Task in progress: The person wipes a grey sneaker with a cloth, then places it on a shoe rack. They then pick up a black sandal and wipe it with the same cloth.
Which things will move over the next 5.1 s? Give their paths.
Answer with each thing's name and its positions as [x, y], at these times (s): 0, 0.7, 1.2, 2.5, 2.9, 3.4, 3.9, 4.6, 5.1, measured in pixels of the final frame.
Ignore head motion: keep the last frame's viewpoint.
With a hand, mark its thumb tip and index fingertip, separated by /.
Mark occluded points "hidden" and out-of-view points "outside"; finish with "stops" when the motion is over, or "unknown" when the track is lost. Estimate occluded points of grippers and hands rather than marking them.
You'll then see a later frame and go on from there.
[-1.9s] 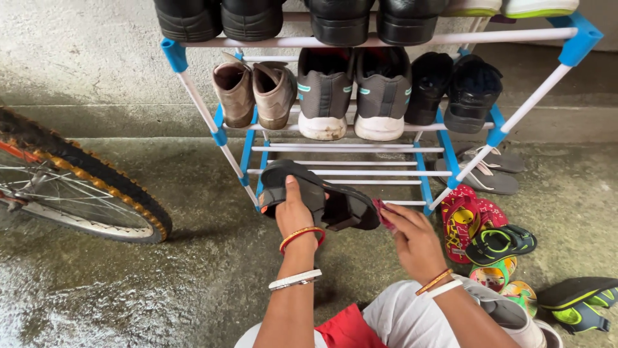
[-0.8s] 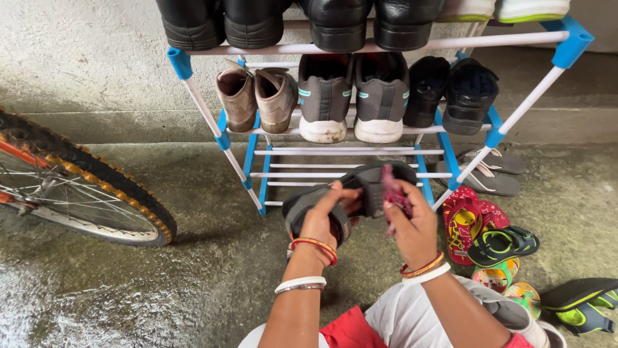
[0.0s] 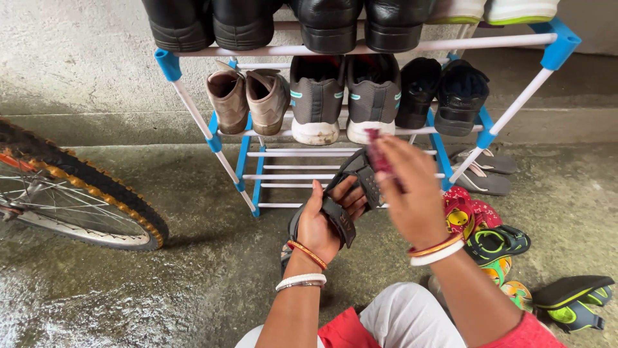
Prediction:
black strap sandal: [338, 198] [341, 186] [333, 192] [343, 197] [347, 199] [346, 194] [345, 203] [343, 188] [353, 188]
maroon cloth: [380, 158] [375, 178] [391, 166] [411, 182] [397, 185] [372, 187] [366, 184] [365, 184] [406, 162]
left hand: [313, 182]/[355, 180] [317, 182]/[341, 168] [327, 188]/[344, 173] [314, 188]/[340, 178] [313, 190]/[345, 180] [320, 188]/[347, 179] [328, 189]/[350, 178] [306, 190]/[335, 174] [302, 192]/[338, 178]
right hand: [382, 177]/[380, 148] [386, 201]/[378, 174] [399, 191]/[394, 162] [417, 202]/[411, 172] [393, 209]/[401, 177] [385, 214]/[376, 187] [382, 210]/[372, 182] [381, 211]/[368, 182] [410, 191]/[412, 158]

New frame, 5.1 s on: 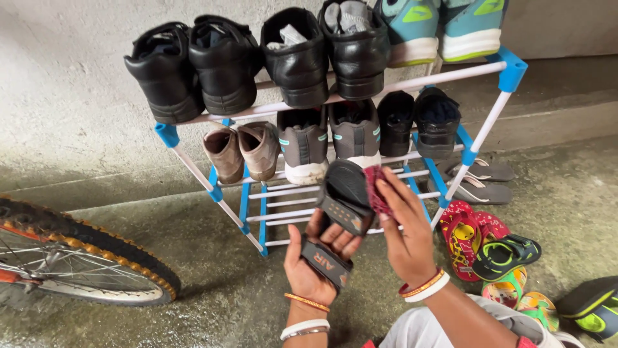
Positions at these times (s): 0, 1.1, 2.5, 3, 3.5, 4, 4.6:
black strap sandal: [336, 217] [326, 219] [321, 235] [320, 238] [331, 251] [335, 251] [342, 245]
maroon cloth: [377, 189] [367, 236] [377, 211] [380, 220] [372, 204] [383, 206] [387, 202]
left hand: [288, 228]/[321, 210] [278, 229]/[311, 206] [347, 251]/[346, 210] [347, 257]/[347, 219] [361, 265]/[372, 221] [365, 269]/[373, 225] [369, 268]/[369, 220]
right hand: [385, 216]/[380, 185] [381, 254]/[371, 228] [393, 239]/[382, 212] [398, 245]/[384, 219] [394, 223]/[376, 201] [405, 225]/[386, 203] [405, 226]/[387, 199]

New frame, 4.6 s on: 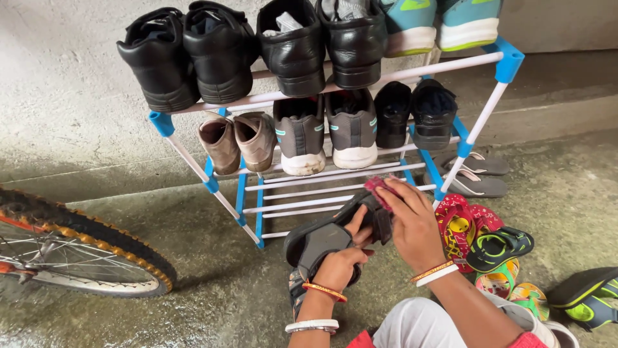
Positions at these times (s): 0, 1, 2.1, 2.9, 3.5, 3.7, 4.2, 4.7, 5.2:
black strap sandal: [336, 235] [331, 214] [326, 217] [320, 208] [313, 209] [315, 208] [314, 218] [305, 226] [288, 223]
maroon cloth: [380, 191] [391, 188] [353, 211] [311, 239] [348, 262] [353, 252] [355, 229] [339, 250] [312, 240]
left hand: [362, 257]/[363, 211] [325, 234]/[324, 198] [315, 218]/[330, 201] [271, 223]/[313, 199] [260, 227]/[297, 196] [293, 218]/[313, 198] [321, 231]/[320, 207] [296, 237]/[294, 211] [282, 245]/[278, 215]
right hand: [398, 215]/[380, 188] [408, 207]/[395, 186] [370, 234]/[357, 210] [336, 264]/[318, 240] [337, 275]/[340, 248] [340, 261]/[343, 242] [358, 235]/[352, 219] [365, 267]/[337, 247] [339, 266]/[312, 247]

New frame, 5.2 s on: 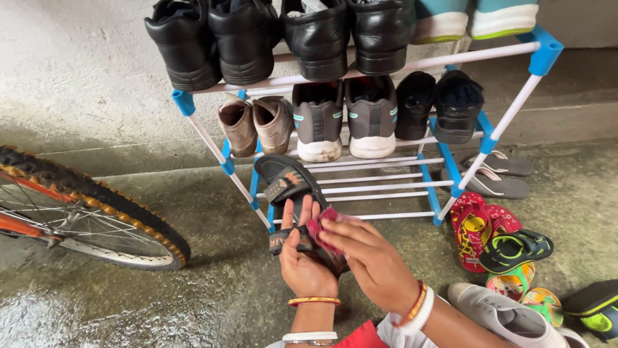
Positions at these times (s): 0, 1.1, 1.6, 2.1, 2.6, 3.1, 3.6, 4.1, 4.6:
black strap sandal: [299, 211] [287, 213] [332, 243] [354, 246] [344, 225] [341, 214] [332, 213] [335, 208] [342, 203]
maroon cloth: [323, 229] [342, 244] [362, 235] [350, 218] [352, 220] [362, 226] [355, 234] [350, 233] [346, 220]
left hand: [292, 232]/[290, 202] [279, 231]/[277, 201] [350, 241]/[358, 228] [336, 217]/[356, 211] [315, 216]/[341, 208] [301, 211]/[329, 202] [290, 210]/[318, 200] [296, 211]/[320, 198] [305, 210]/[328, 197]
right hand: [349, 256]/[323, 235] [336, 266]/[333, 228] [354, 243]/[352, 221] [356, 228]/[349, 203] [370, 238]/[353, 219] [374, 242]/[355, 222] [374, 250]/[354, 227] [365, 255]/[349, 231] [359, 245]/[345, 221]

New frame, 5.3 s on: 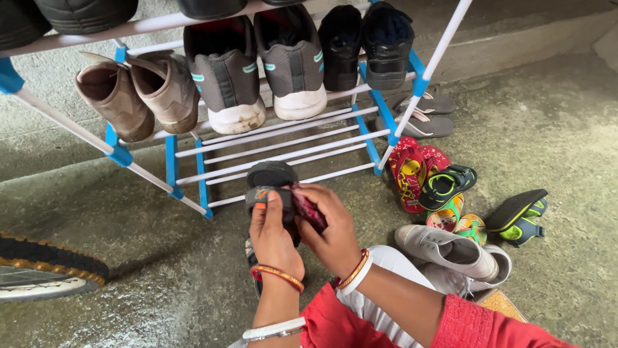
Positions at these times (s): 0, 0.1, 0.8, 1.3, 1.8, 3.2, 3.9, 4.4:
black strap sandal: [272, 195] [272, 194] [267, 209] [264, 203] [271, 203] [273, 210] [271, 220] [263, 210]
maroon cloth: [307, 208] [297, 210] [274, 197] [278, 200] [297, 207] [286, 200] [280, 199] [266, 199]
left hand: [270, 197]/[277, 191] [260, 198]/[267, 192] [239, 209]/[249, 209] [235, 201]/[246, 197] [240, 199]/[250, 200] [251, 203]/[260, 207] [235, 205]/[247, 205] [241, 201]/[254, 195]
right hand: [302, 221]/[298, 190] [302, 226]/[291, 197] [296, 214]/[274, 190] [308, 224]/[281, 201] [324, 224]/[298, 207] [311, 222]/[287, 196] [304, 222]/[279, 195] [297, 222]/[267, 200]

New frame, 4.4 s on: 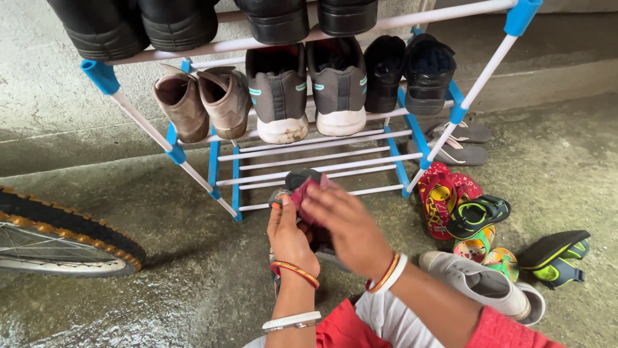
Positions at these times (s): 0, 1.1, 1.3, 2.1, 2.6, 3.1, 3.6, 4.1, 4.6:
black strap sandal: [301, 208] [308, 218] [302, 219] [305, 217] [298, 201] [304, 206] [304, 207] [303, 198] [313, 199]
maroon cloth: [309, 197] [313, 186] [311, 189] [316, 192] [305, 196] [336, 215] [338, 218] [325, 203] [340, 233]
left hand: [282, 198]/[294, 194] [291, 199]/[306, 206] [286, 201]/[302, 201] [276, 202]/[294, 194] [258, 199]/[297, 180] [245, 204]/[276, 176] [235, 207]/[261, 178] [283, 205]/[274, 181] [260, 209]/[260, 186]
right hand: [334, 221]/[311, 198] [333, 206]/[318, 180] [329, 217]/[310, 199] [341, 220]/[320, 200] [329, 223]/[307, 199] [362, 231]/[337, 214] [361, 234]/[340, 218] [339, 230]/[329, 205] [339, 233]/[335, 213]

